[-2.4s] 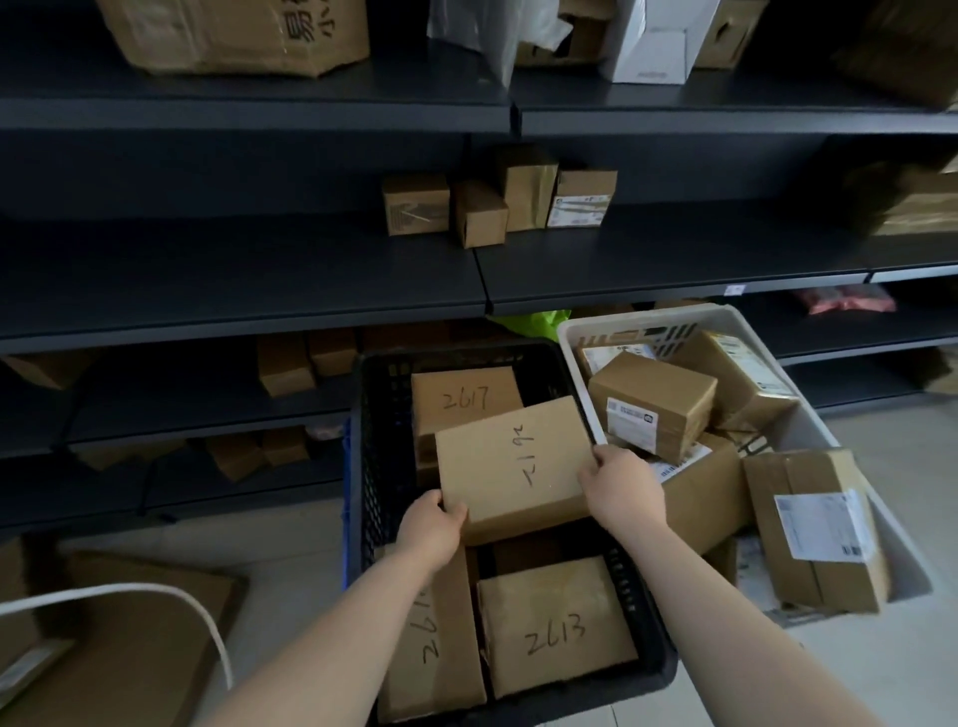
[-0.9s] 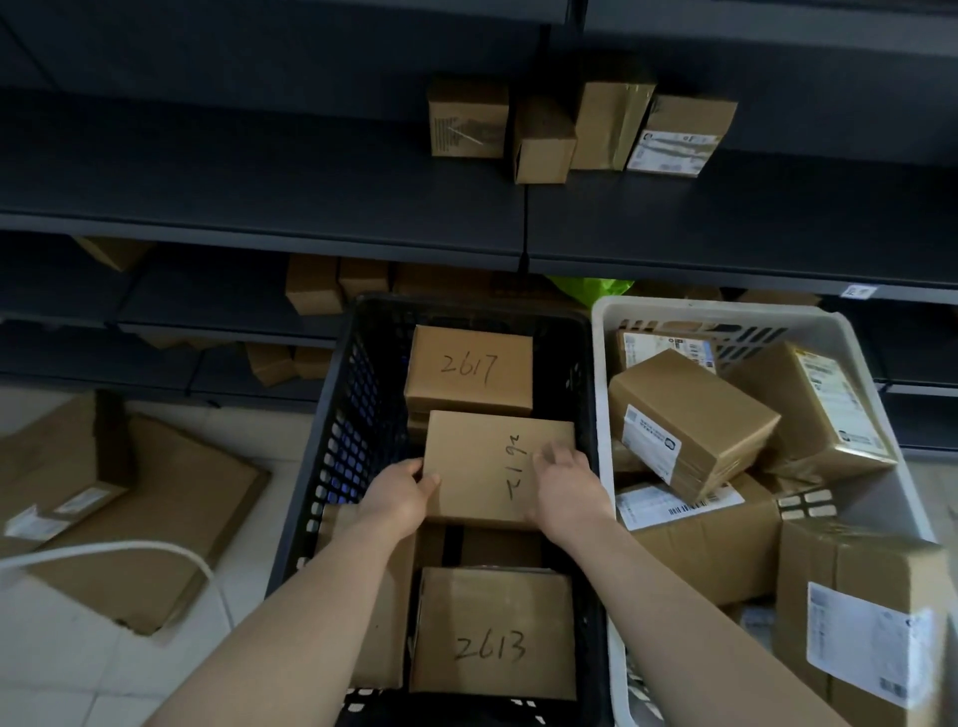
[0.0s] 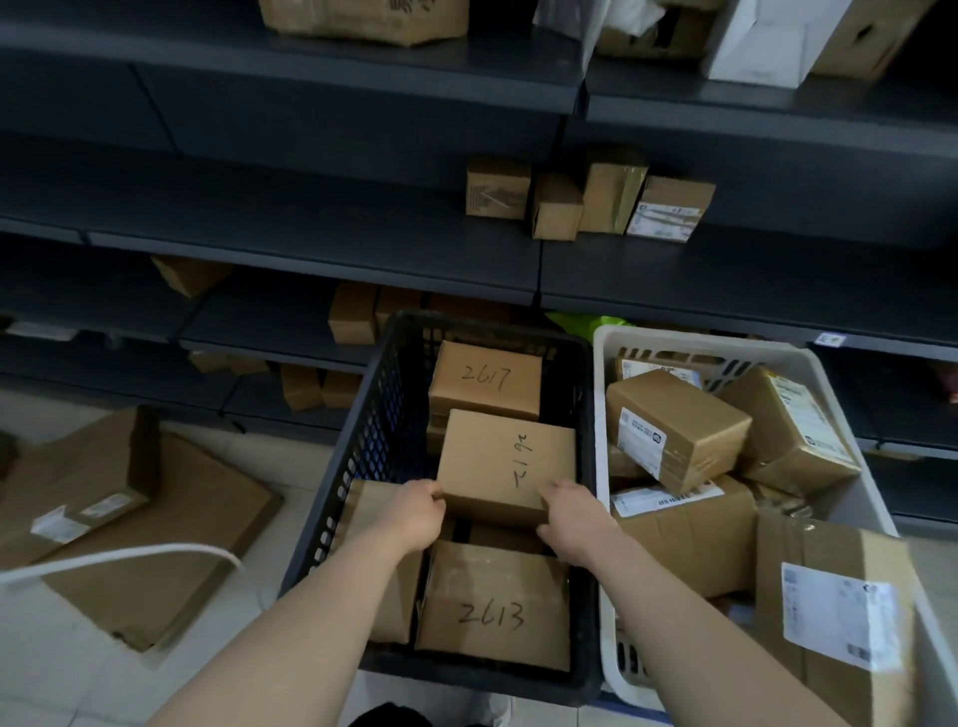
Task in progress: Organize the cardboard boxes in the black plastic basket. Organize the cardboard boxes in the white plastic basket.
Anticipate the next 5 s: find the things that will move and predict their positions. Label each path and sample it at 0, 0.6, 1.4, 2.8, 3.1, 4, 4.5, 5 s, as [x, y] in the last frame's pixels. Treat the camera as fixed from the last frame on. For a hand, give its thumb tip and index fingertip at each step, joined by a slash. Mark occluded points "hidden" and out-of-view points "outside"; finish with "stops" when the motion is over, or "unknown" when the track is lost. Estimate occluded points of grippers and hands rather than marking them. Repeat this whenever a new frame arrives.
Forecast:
taped cardboard box with wraparound label: [832, 618] [832, 618] [839, 618] [833, 594] [829, 528] [860, 490] [767, 379] [743, 372]
left hand: [442, 494]/[444, 478] [389, 447]/[397, 421] [742, 536]/[743, 534] [835, 591]/[831, 548] [832, 527]/[811, 482] [869, 439]/[827, 426] [769, 328]/[694, 346] [695, 330]/[683, 349]
right hand: [543, 524]/[539, 501] [565, 529]/[576, 476] [912, 611]/[949, 559] [846, 564]/[873, 496] [878, 517]/[885, 460] [913, 471]/[914, 439] [809, 359]/[774, 329] [774, 378]/[774, 331]

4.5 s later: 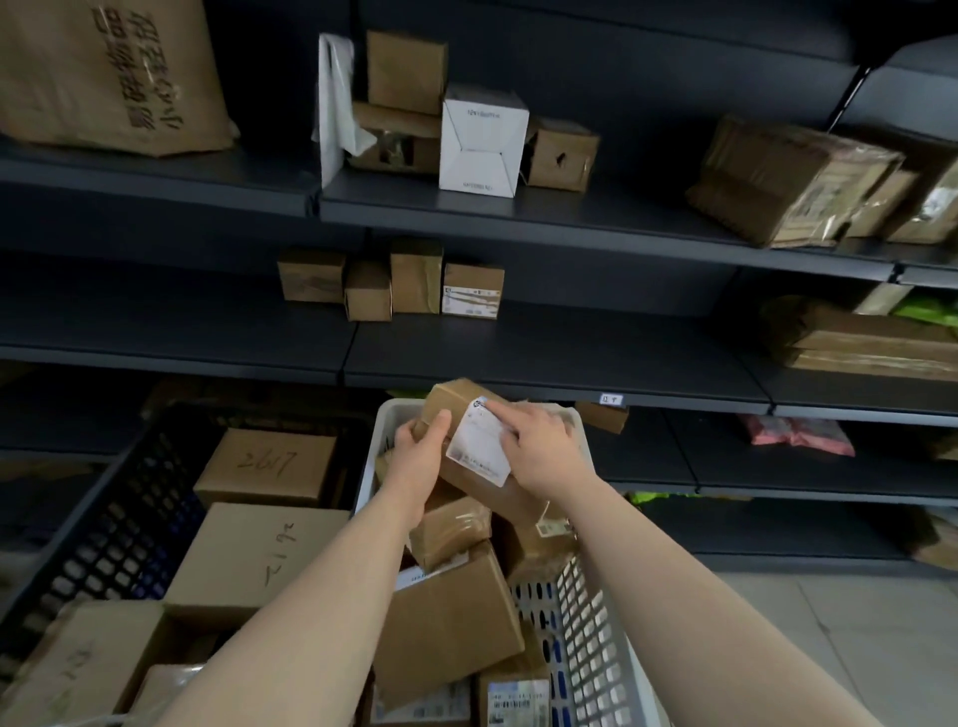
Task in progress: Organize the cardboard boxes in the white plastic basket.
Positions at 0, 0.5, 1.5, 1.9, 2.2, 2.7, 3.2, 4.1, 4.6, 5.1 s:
taped cardboard box with wraparound label: [484, 447] [462, 439] [478, 432] [487, 441] stops
flat cardboard box with label on narrow side: [446, 622] [446, 622] [446, 622] [446, 622] [448, 618] [443, 615] [440, 608] [442, 601] [442, 602] [444, 638]
small cardboard box with large shipping label: [516, 690] [516, 690] [516, 690] [516, 690] [516, 690] [516, 690] [514, 720] [525, 690] [551, 690] [559, 720]
left hand: [454, 401]/[431, 419] [418, 404]/[427, 422] [437, 423]/[444, 428] [436, 527]/[437, 557] [408, 612]/[376, 592] [416, 644]/[352, 607] [458, 624]/[362, 651] [450, 609]/[362, 644] [451, 610]/[366, 641] [395, 592]/[347, 617]
right hand: [506, 425]/[485, 399] [475, 446]/[488, 401] [493, 417]/[501, 389] [537, 548]/[543, 526] [513, 617]/[516, 587] [516, 665]/[518, 643] [512, 683]/[538, 633] [488, 693]/[546, 649] [555, 702]/[564, 673] [508, 571]/[509, 590]

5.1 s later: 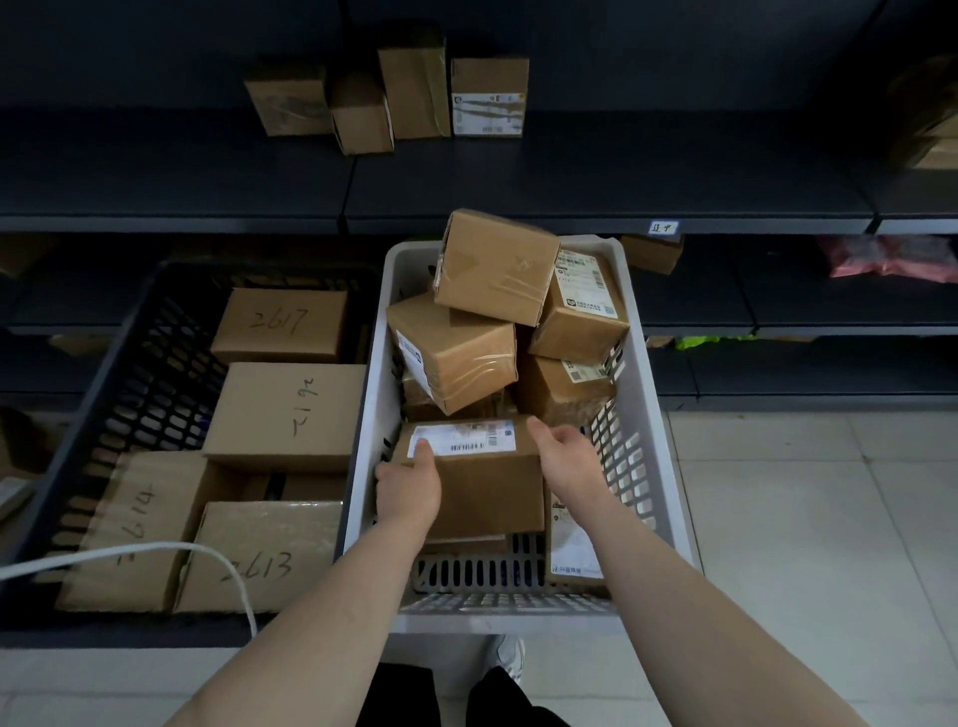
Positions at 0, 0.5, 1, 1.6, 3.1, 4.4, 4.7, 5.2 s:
flat cardboard box with label on narrow side: [472, 477] [480, 545] [475, 536] [478, 555] [483, 469] [499, 481] [533, 494] [553, 505]
small cardboard box with large shipping label: [575, 540] [575, 540] [575, 540] [575, 540] [591, 523] [645, 532] [690, 528] [693, 491]
left hand: [419, 438]/[378, 460] [427, 468]/[408, 485] [423, 500]/[401, 486] [420, 566]/[398, 513] [480, 529]/[415, 441] [507, 531]/[431, 458] [557, 530]/[481, 470] [600, 538]/[504, 487]
right hand: [534, 415]/[536, 434] [541, 472]/[555, 509] [530, 499]/[541, 488] [534, 574]/[536, 550] [568, 531]/[592, 482] [581, 515]/[666, 416] [622, 479]/[724, 384] [652, 472]/[747, 369]

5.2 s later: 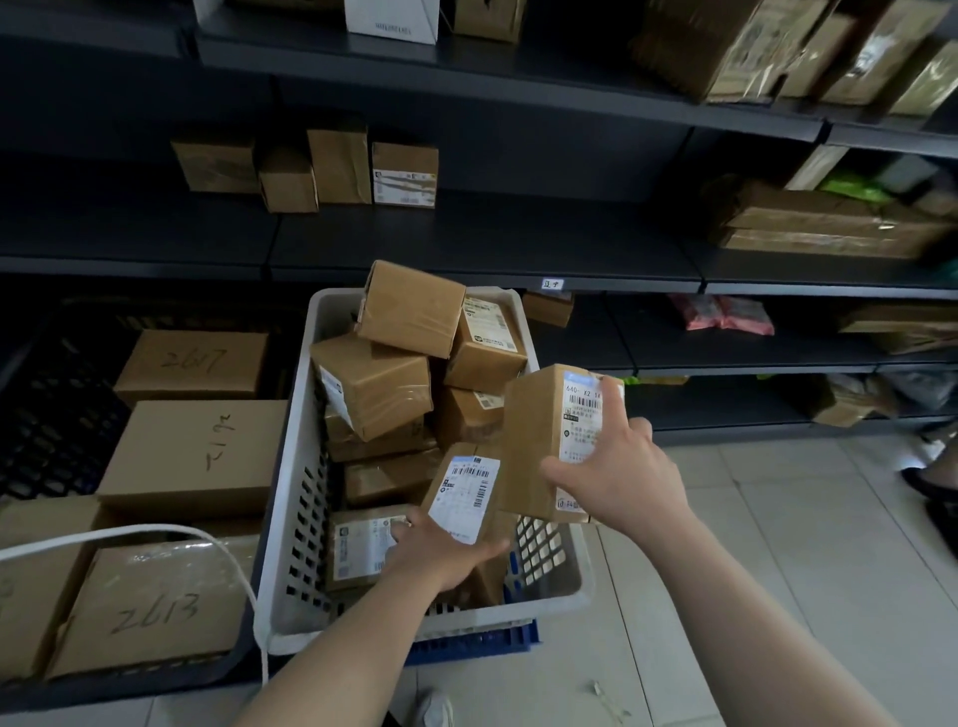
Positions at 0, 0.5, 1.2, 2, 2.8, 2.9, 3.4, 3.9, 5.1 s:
flat cardboard box with label on narrow side: [467, 507] [473, 518] [481, 517] [499, 532] [479, 509] stops
small cardboard box with large shipping label: [558, 442] [554, 451] [553, 452] [581, 445] [439, 509] [423, 537] [409, 564] [400, 578] [405, 589]
left hand: [510, 536]/[424, 506] [482, 524]/[434, 510] [520, 532]/[449, 486] [515, 554]/[468, 536] [381, 498]/[394, 523] [381, 513]/[389, 531] [371, 527]/[378, 548] [362, 528]/[373, 549] [357, 548]/[369, 550]
right hand: [543, 459]/[605, 374] [539, 468]/[598, 386] [537, 469]/[597, 387] [571, 461]/[633, 384] [430, 490]/[490, 450] [431, 504]/[470, 489] [456, 527]/[464, 553] [441, 528]/[448, 542] [413, 538]/[428, 548]

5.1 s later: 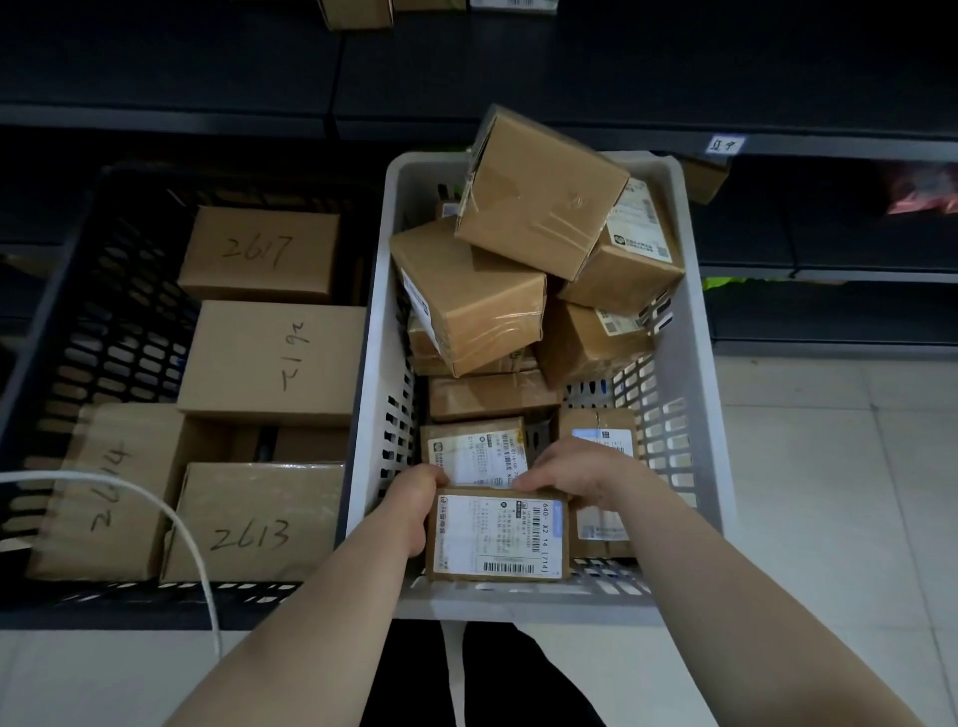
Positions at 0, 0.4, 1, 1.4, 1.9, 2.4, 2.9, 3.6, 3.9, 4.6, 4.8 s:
small cardboard box with large shipping label: [498, 534] [494, 526] [498, 506] [493, 510] [491, 513] [490, 531] [490, 534] [489, 532] [497, 525] [490, 529] [490, 529]
small flat cardboard box with shipping label: [476, 456] [476, 456] [476, 456] [476, 456] [474, 441] [471, 445] [473, 446] [468, 443] stops
left hand: [447, 483]/[459, 485] [440, 474]/[460, 484] [455, 447]/[475, 476] [448, 455]/[470, 473] [442, 452]/[461, 465] [442, 469]/[457, 476] [434, 472]/[453, 473] [440, 460]/[449, 476] [479, 507]/[468, 484] [447, 427]/[453, 445] [408, 323]/[405, 316]
right hand: [510, 483]/[524, 490] [509, 488]/[520, 487] [517, 448]/[530, 466] [507, 457]/[520, 463] [520, 453]/[515, 463] [512, 486]/[508, 467] [518, 478]/[519, 491] [525, 448]/[527, 459] [526, 491]/[528, 469] [592, 389]/[593, 367] [662, 249]/[661, 225]

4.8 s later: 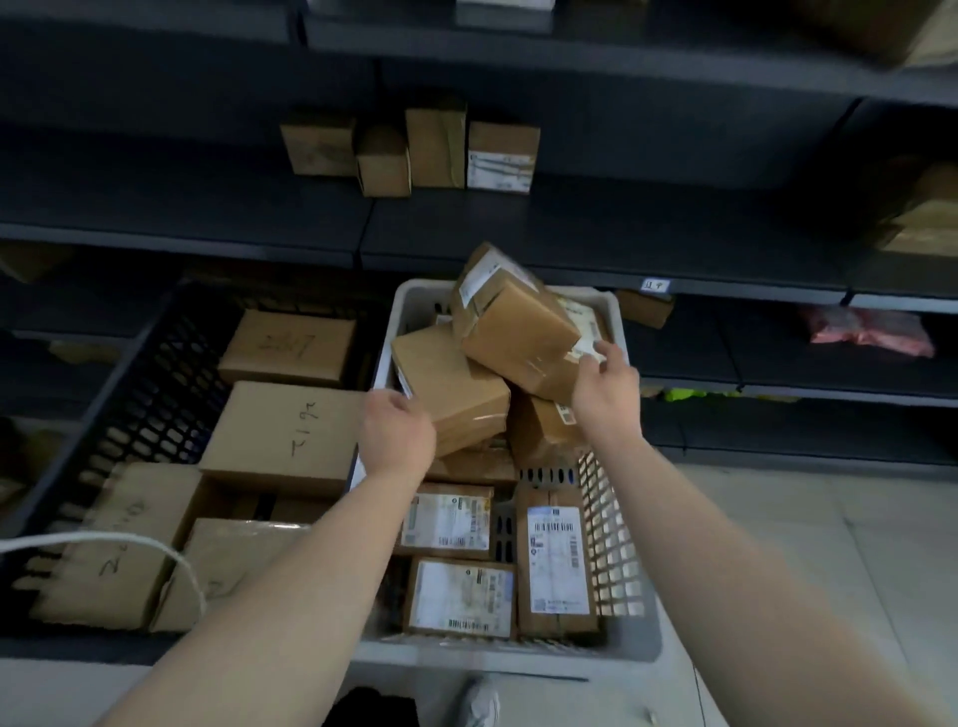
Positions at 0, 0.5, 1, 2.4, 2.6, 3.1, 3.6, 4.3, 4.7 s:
taped cardboard box with wraparound label: [516, 322] [517, 323] [511, 463] [451, 583] stops
cardboard box with clear tape and white label: [449, 387] [449, 387] [449, 387] [449, 387] [449, 387] [447, 376] [460, 455] [455, 473] [451, 479]
left hand: [401, 400]/[399, 396] [470, 294]/[472, 316] [453, 451]/[458, 418] [410, 535]/[406, 518] [420, 452]/[427, 439] [393, 383]/[384, 381] [419, 417]/[427, 426] [413, 469]/[419, 478] [405, 483]/[414, 498]
right hand: [591, 353]/[593, 338] [566, 314]/[565, 335] [560, 438]/[597, 416] [530, 581]/[538, 583] [491, 454]/[523, 420] [482, 383]/[502, 370] [501, 409]/[495, 433] [488, 461]/[493, 498] [490, 471]/[498, 505]

